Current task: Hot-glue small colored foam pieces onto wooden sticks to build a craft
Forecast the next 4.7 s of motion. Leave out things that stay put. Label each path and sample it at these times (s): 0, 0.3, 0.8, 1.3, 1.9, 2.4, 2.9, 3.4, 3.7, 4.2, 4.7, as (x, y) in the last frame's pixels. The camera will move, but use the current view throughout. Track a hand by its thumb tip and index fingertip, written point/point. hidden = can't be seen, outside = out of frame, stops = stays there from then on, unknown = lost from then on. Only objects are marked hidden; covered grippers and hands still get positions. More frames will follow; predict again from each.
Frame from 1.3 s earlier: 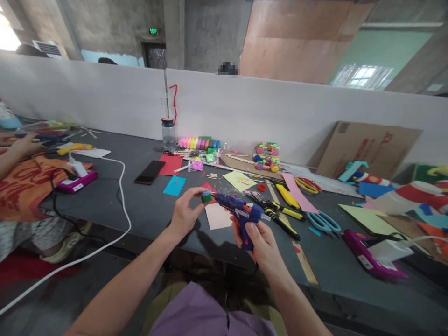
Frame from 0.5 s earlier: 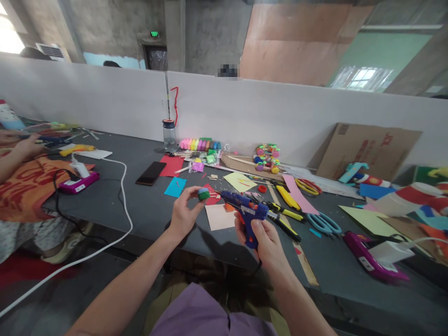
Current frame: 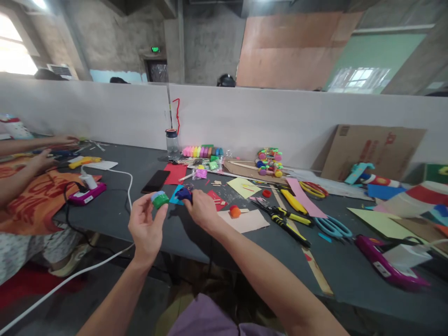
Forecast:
blue hot glue gun: (185, 195) (183, 198) (179, 204) stops
green and blue foam piece: (160, 199) (183, 197) (241, 200) (264, 200) (261, 205) (255, 215) stops
left hand: (165, 204)/(153, 196) (187, 204)/(178, 195) (242, 205)/(237, 196) (245, 218)/(243, 201) (243, 209)/(242, 209) (246, 215)/(246, 214) (244, 214)/(245, 214) (246, 216)/(244, 214) (236, 218)/(236, 201) (236, 217)/(238, 211) (236, 217)/(238, 211)
right hand: (186, 199)/(192, 198) (180, 202)/(182, 201) (246, 207)/(241, 199) (265, 204)/(264, 198) (262, 212)/(259, 202) (259, 218)/(254, 212) stops

